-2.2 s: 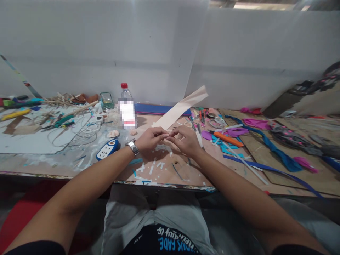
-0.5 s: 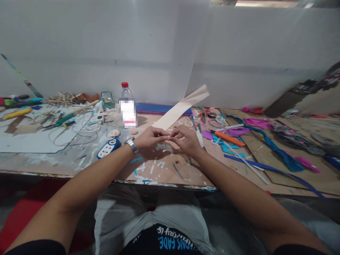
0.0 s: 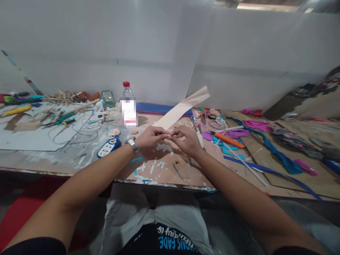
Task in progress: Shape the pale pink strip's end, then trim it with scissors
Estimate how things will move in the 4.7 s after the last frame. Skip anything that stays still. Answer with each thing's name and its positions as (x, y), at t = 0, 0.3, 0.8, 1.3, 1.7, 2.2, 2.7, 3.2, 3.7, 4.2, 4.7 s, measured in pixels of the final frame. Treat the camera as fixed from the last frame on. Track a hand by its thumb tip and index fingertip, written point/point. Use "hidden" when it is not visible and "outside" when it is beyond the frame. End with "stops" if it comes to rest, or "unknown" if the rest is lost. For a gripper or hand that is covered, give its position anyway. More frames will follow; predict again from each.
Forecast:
left hand: (170, 136)/(170, 138) (170, 137)/(171, 140) (170, 137)/(171, 139) (171, 140)/(171, 140) (170, 139)/(170, 139) (170, 137)/(172, 136) (170, 137)/(170, 135) (170, 136)/(171, 134) (170, 135)/(175, 132) (171, 133)/(170, 132) (172, 137)/(172, 136)

